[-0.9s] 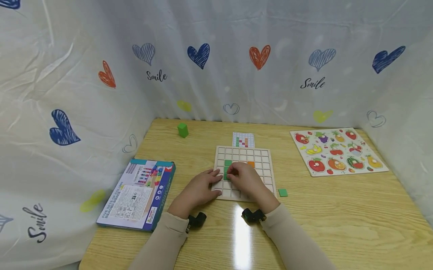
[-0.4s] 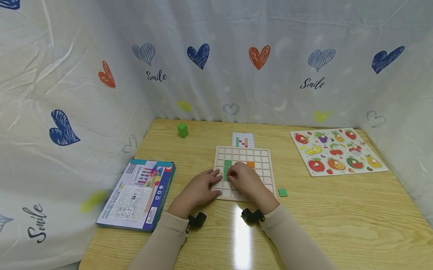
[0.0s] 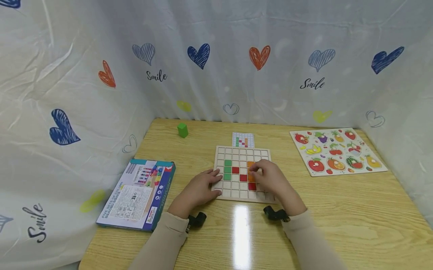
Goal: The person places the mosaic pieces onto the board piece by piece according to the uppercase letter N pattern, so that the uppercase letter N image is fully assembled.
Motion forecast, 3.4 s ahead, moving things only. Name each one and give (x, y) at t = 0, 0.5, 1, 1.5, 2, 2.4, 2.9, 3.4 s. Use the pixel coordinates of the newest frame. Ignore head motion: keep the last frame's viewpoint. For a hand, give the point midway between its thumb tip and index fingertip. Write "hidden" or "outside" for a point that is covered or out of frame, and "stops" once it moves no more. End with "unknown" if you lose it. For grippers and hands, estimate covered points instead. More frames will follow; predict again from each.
green square mosaic tile: (282, 192) (282, 192) (282, 187) (280, 185) (280, 177) (235, 179) (227, 182) hidden
right hand: (249, 173) (281, 190) (282, 188) (280, 187) (277, 176) (236, 178) (225, 181) unknown

